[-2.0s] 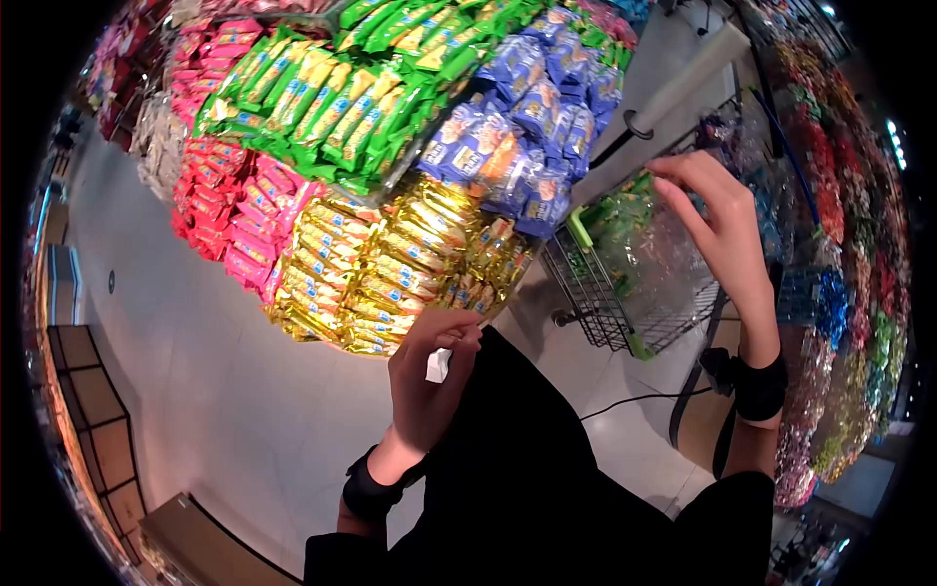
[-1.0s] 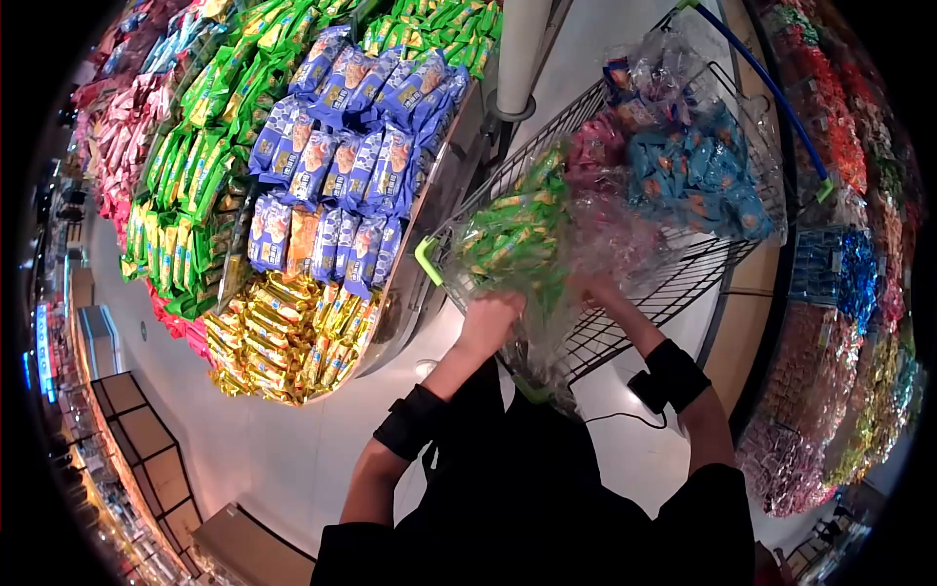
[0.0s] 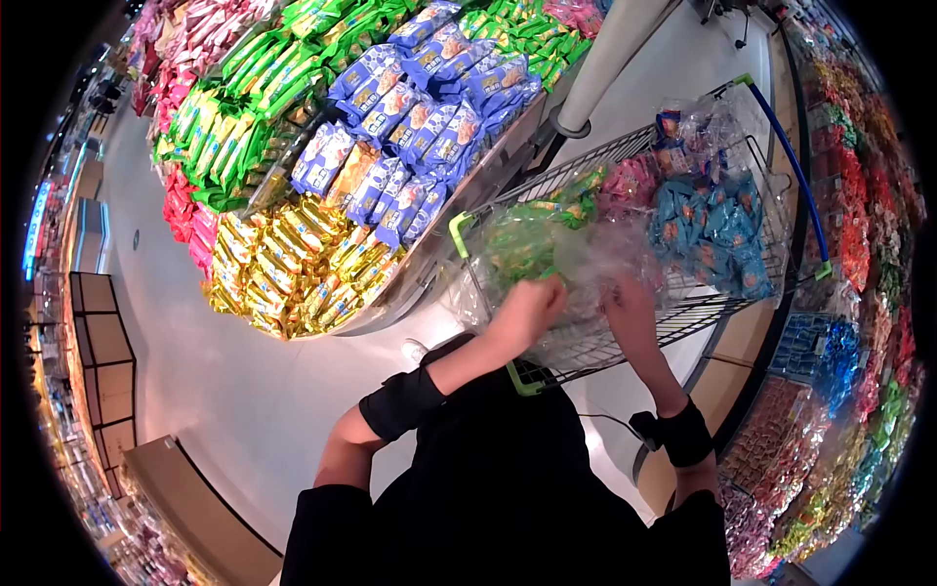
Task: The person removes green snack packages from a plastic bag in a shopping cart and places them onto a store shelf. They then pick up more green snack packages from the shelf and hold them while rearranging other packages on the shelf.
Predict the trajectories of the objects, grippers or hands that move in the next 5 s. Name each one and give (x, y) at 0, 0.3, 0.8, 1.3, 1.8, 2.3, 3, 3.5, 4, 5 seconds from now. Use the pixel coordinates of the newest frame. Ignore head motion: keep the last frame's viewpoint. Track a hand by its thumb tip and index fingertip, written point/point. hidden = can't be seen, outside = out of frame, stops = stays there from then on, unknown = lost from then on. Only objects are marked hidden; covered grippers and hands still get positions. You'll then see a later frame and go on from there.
clear plastic bag: (571, 286) (545, 303) (540, 301) (558, 308) (616, 315) (657, 324) (576, 272) (577, 283) (560, 297) (560, 297)
green snack packs: hidden hidden (589, 286) (614, 323) (641, 343) (564, 291) (288, 350) (225, 384) (185, 386) (171, 304)
left hand: (559, 296)/(554, 291) (551, 317)/(558, 296) (531, 346)/(538, 324) (497, 386)/(502, 362) (592, 352)/(599, 326) (595, 298)/(567, 236) (257, 332)/(250, 319) (198, 373)/(201, 356) (167, 377)/(171, 358) (166, 285)/(176, 270)
right hand: (602, 293)/(602, 276) (574, 334)/(569, 326) (530, 436)/(530, 428) (537, 429)/(532, 409) (616, 353)/(621, 332) (766, 298)/(748, 292) (709, 253)/(692, 257) (629, 271)/(645, 257) (489, 271)/(503, 252) (202, 275)/(209, 270)

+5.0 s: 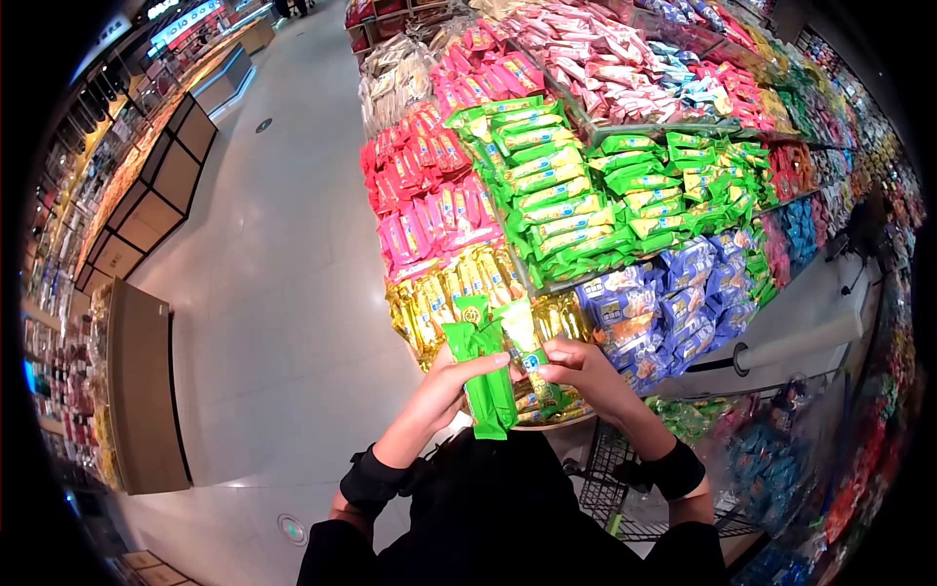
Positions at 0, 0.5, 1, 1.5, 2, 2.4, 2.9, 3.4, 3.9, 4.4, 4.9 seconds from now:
green snack packs: (482, 369) (529, 317) (469, 273) (439, 251) (416, 270) (428, 269) (451, 248) (440, 244) (443, 253) (436, 255) (456, 264)
green snack pack: (527, 352) (591, 305) (533, 263) (514, 238) (532, 139) (529, 138) (542, 148) stops
green snack pack: hidden hidden hidden hidden hidden hidden (482, 237) (504, 245) (528, 171) (527, 163) (535, 161)
green snack pack: hidden hidden hidden hidden hidden hidden hidden hidden hidden (439, 219) (466, 223)
left hand: (502, 351)/(509, 335) (550, 299)/(548, 289) (486, 245)/(489, 245) (449, 224)/(448, 226) (425, 242)/(426, 246) (429, 239)/(434, 240) (462, 217)/(470, 220) (454, 212)/(460, 211) (457, 223)/(456, 227) (445, 218)/(456, 220) (466, 221)/(476, 221)
right hand: (541, 368)/(535, 358) (587, 300)/(595, 285) (554, 262)/(552, 235) (493, 233)/(496, 207) (535, 143)/(522, 132) (536, 148)/(524, 128) (482, 250)/(491, 242) (508, 227)/(497, 248) (548, 177)/(548, 156) (545, 158)/(539, 139) (473, 261)/(488, 244)

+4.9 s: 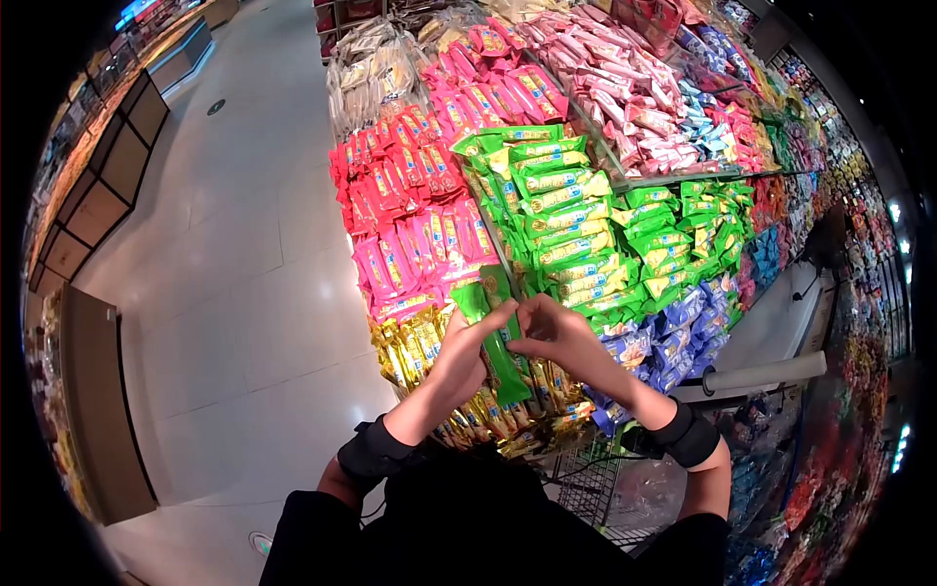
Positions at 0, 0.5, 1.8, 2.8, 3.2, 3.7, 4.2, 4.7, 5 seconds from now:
green snack packs: (492, 347) (479, 355) (537, 313) (555, 314) (545, 321) (578, 227) (577, 241) stops
green snack pack: (501, 297) (510, 322) (573, 253) stops
left hand: (506, 300)/(510, 293) (487, 302)/(495, 305) (485, 277)/(513, 280) (541, 336)/(537, 314) (535, 327)/(534, 312) (508, 316)/(497, 290) (484, 335)/(477, 318) (517, 393)/(518, 385) (547, 443)/(547, 438)
right hand: (509, 343)/(523, 321) (524, 339)/(524, 319) (558, 311)/(541, 320) (556, 326)/(548, 325) (576, 335)/(573, 296) (599, 235)/(599, 211) (620, 251)/(626, 226) (636, 488)/(648, 469) (615, 473)/(623, 461)

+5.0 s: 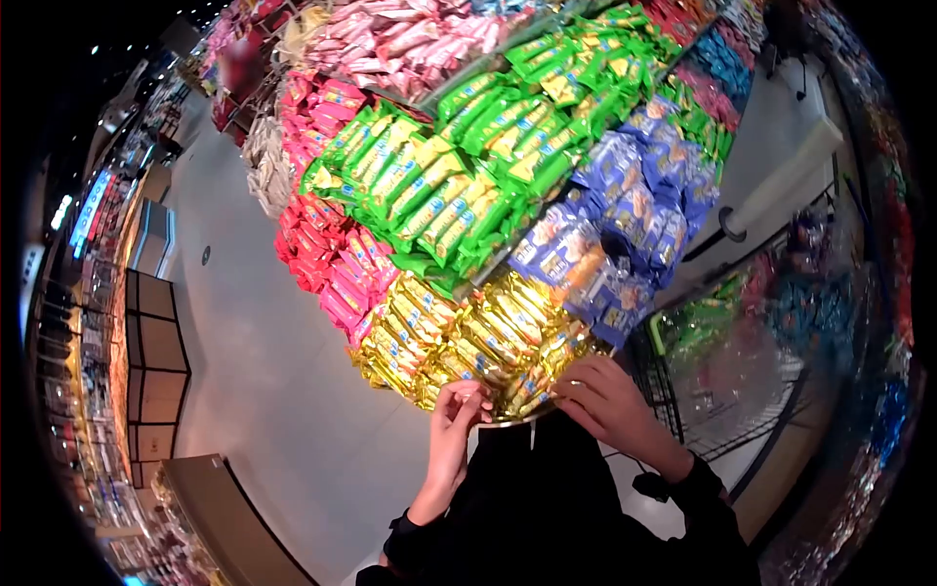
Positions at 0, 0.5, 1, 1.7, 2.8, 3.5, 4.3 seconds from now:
wire shopping cart: (747, 352) (747, 352) (775, 334) (778, 301) (804, 229) (801, 183) (782, 170)
left hand: (476, 393)/(478, 387) (584, 448)/(586, 440) (691, 425)/(699, 386) (724, 362)/(726, 351) (793, 299)/(790, 297) (796, 232)/(794, 231) (749, 258)/(748, 260)
right hand: (562, 403)/(561, 386) (722, 466)/(730, 455) (776, 402)/(790, 411) (800, 368)/(808, 365) (836, 281)/(840, 279) (838, 218)/(840, 218) (827, 188)/(828, 188)

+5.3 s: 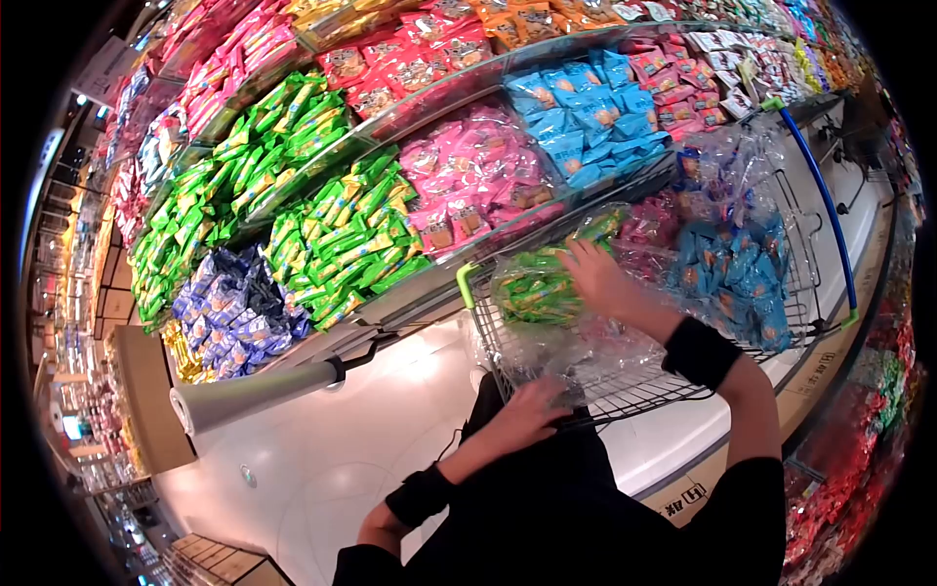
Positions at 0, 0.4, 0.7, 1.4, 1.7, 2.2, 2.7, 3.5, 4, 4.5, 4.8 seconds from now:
clear bag of green snacks: (549, 278) (555, 286) (564, 290) (550, 285) (551, 294) (550, 285) (557, 281) (588, 269) (591, 279) (576, 290) (568, 295)
left hand: (550, 424)/(571, 403) (546, 399)/(560, 388) (552, 385)/(552, 374) (496, 287)/(484, 292) (492, 290)/(480, 291) (467, 285)/(462, 277) (481, 277)/(481, 274) (485, 289)/(484, 283) (479, 276)/(483, 276) (468, 272)/(474, 272) (459, 272)/(465, 272)
right hand: (572, 272)/(565, 252) (585, 280)/(585, 280) (599, 303)/(598, 299) (600, 291)/(600, 287) (611, 273)/(615, 273) (593, 253)/(601, 255) (592, 256)/(599, 254) (498, 285)/(484, 280) (516, 294)/(506, 290) (619, 264)/(623, 262) (670, 271)/(671, 264)

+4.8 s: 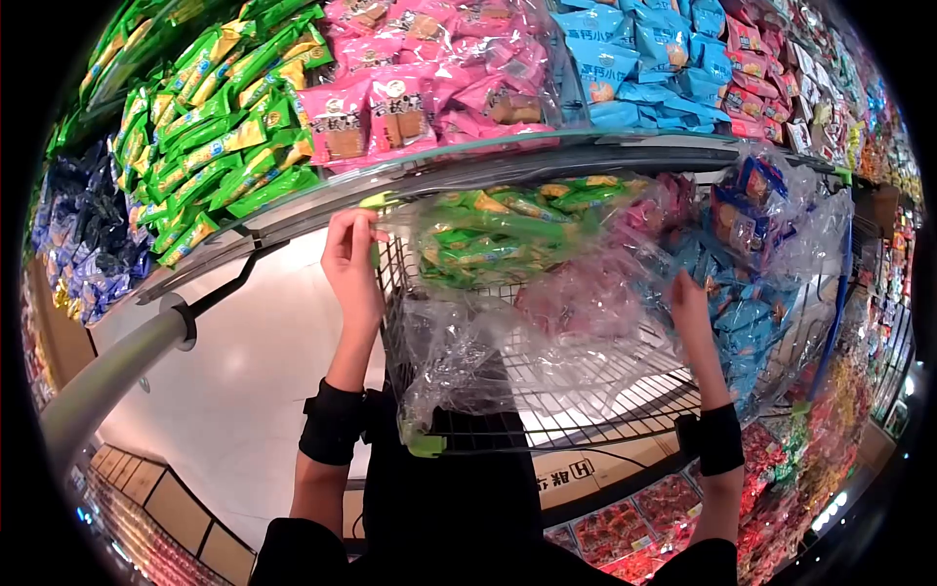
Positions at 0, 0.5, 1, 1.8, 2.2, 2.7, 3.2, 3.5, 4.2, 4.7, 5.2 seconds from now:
clear bag of green snacks: (505, 234) (544, 225) (555, 231) (558, 236) (543, 233) (516, 237) (510, 240) (507, 240) (505, 240) (489, 238) (489, 238)
green and yellow snack pack: hidden hidden hidden hidden hidden hidden hidden hidden (525, 222) (529, 238) (513, 298)
green and yellow snack pack: hidden hidden hidden hidden hidden hidden hidden hidden (553, 217) (561, 246) (583, 268)
left hand: (362, 213)/(373, 213) (527, 253)/(527, 235) (533, 245)/(541, 198) (489, 309)/(495, 301) (488, 295)/(495, 274) (477, 339)/(479, 334) (474, 334)/(486, 322) (478, 335)/(492, 325) (515, 329)/(514, 318) (527, 315)/(515, 254) (534, 324)/(506, 243)
right hand: (666, 286)/(672, 279) (592, 263)/(619, 221) (718, 236)/(714, 243) (628, 389)/(625, 368) (547, 372)/(535, 330) (560, 275)/(569, 251) (512, 235)/(524, 175) (513, 216)/(510, 180) (518, 227)/(516, 185) (538, 267)/(560, 205) (571, 249)/(548, 233)

